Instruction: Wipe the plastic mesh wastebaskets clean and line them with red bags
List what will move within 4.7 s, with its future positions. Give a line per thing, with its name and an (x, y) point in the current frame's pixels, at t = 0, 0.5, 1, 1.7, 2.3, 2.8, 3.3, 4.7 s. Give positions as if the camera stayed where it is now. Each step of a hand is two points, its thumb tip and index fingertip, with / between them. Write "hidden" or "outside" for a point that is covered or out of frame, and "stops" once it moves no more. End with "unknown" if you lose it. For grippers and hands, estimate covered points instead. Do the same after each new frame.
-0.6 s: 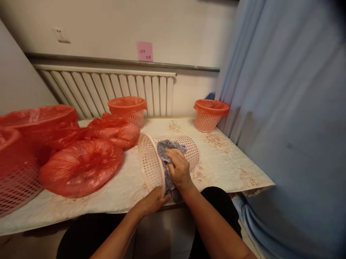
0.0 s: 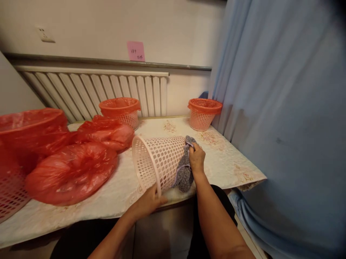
gray cleaning cloth: (186, 168) (171, 161) (183, 165) (159, 162) (189, 167) (173, 162) (180, 166) (185, 167)
left hand: (167, 196)/(170, 178) (159, 168)/(166, 166) (161, 182)/(168, 176) (162, 193)/(165, 192) (168, 202)/(169, 187) (154, 162)/(161, 161) (155, 175)/(161, 169) (155, 179)/(158, 169)
right hand: (192, 147)/(189, 142) (170, 162)/(164, 151) (184, 152)/(179, 144) (159, 171)/(148, 158) (192, 151)/(189, 146) (172, 160)/(166, 150) (182, 153)/(177, 144) (190, 151)/(188, 144)

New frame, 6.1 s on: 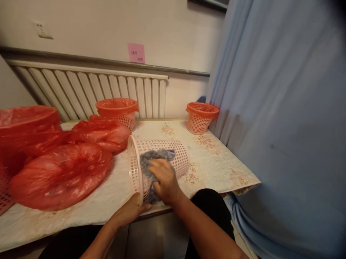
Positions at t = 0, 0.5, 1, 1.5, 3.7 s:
pale pink mesh wastebasket: (156, 165) (155, 168) (146, 168) hidden (141, 161)
gray cleaning cloth: (153, 168) (181, 171) (173, 174) (170, 184) hidden
left hand: (154, 204)/(158, 191) (146, 207)/(151, 193) (129, 174)/(132, 174) unknown
right hand: (157, 178)/(148, 167) (185, 157)/(181, 148) (177, 170)/(170, 160) (170, 173)/(163, 164) unknown

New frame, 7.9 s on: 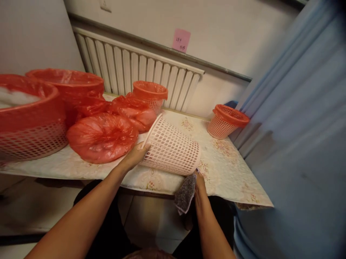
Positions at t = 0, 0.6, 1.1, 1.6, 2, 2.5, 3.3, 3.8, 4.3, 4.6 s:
pale pink mesh wastebasket: (169, 147) (180, 153) (181, 152) (182, 151) (184, 148) (185, 148) (187, 150) (186, 151) (187, 148) (186, 147)
gray cleaning cloth: (185, 192) (183, 164) (187, 163) (200, 162) (194, 155) (189, 157) (182, 153) (201, 161) (178, 152) (179, 151)
left hand: (152, 144)/(153, 147) (167, 164)/(171, 160) (169, 161)/(171, 159) (173, 168)/(173, 165) (175, 161)/(174, 161) (175, 161)/(173, 162) (176, 156)/(176, 164) (173, 147)/(178, 154) (170, 141)/(174, 145) (171, 144)/(175, 150)
right hand: (193, 167)/(191, 165) (184, 149)/(182, 144) (190, 149)/(186, 141) (209, 144)/(206, 142) (195, 147)/(193, 140) (191, 146)/(189, 137) (181, 154)/(177, 142) (211, 147)/(207, 145) (173, 156)/(173, 143) (175, 154)/(174, 141)

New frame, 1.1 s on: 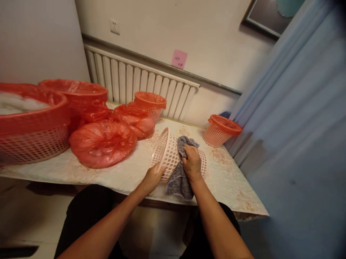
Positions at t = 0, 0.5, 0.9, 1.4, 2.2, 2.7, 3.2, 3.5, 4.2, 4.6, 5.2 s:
gray cleaning cloth: (182, 168) (196, 168) (190, 161) (184, 162) (178, 158) (197, 167) (174, 157) (175, 156) (194, 167) (174, 155) (194, 167)
left hand: (166, 165)/(168, 164) (169, 173)/(170, 171) (171, 166)/(171, 166) (171, 166)/(170, 167) (172, 160)/(172, 169) (170, 152)/(174, 160) (167, 147)/(170, 151) (168, 150)/(172, 155) (165, 158)/(170, 164) (162, 153)/(167, 156) (165, 151)/(172, 159)
right hand: (186, 155)/(182, 147) (203, 151)/(201, 149) (190, 153)/(188, 146) (187, 152)/(185, 143) (177, 158)/(173, 147) (205, 153)/(202, 152) (170, 160)/(169, 148) (171, 159)/(171, 147) (203, 154)/(200, 152) (170, 160)/(169, 148) (204, 153)/(201, 151)

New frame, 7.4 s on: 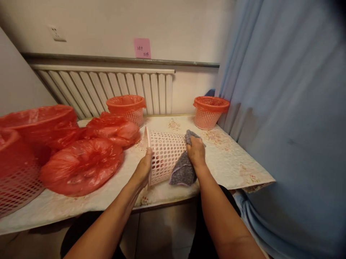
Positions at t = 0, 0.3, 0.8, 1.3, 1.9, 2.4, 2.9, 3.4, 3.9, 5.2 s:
pale pink mesh wastebasket: (169, 155) (169, 155) (170, 154) (169, 151) (163, 157) (164, 158) (163, 156) (160, 157) (158, 155) (162, 160)
gray cleaning cloth: (185, 162) (187, 161) (161, 160) (161, 159) (184, 164) (172, 163) (167, 167) (178, 165) (174, 165) (184, 167)
left hand: (150, 149)/(162, 153) (149, 148)/(162, 152) (148, 147)/(159, 149) (153, 164)/(160, 172) (150, 168)/(160, 171) (144, 164)/(158, 166) (141, 160)/(157, 164) (147, 171)/(158, 167) (148, 171)/(161, 171) (144, 170)/(161, 171)
right hand: (189, 145)/(186, 142) (189, 145)/(186, 143) (153, 166)/(151, 153) (156, 164)/(153, 152) (191, 144)/(188, 141) (170, 155)/(166, 146) (168, 157)/(162, 145) (183, 148)/(180, 141) (177, 150)/(174, 141) (191, 144)/(189, 145)

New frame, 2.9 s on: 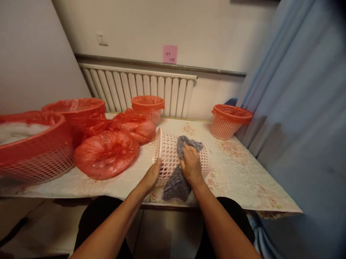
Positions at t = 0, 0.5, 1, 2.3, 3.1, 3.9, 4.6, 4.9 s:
gray cleaning cloth: (182, 168) (192, 169) (189, 168) (198, 172) (175, 168) (193, 167) (171, 162) (175, 164)
left hand: (161, 157)/(173, 164) (165, 168)/(173, 167) (165, 169)/(175, 171) (162, 167)/(176, 172) (161, 163)/(172, 165) (159, 157)/(172, 164) (161, 163)/(171, 166) (162, 166)/(171, 170)
right hand: (184, 159)/(181, 147) (200, 153)/(197, 146) (194, 154)/(192, 144) (208, 150)/(206, 151) (175, 169)/(167, 156) (200, 153)/(197, 147) (168, 168)/(164, 155) (176, 164)/(171, 152)

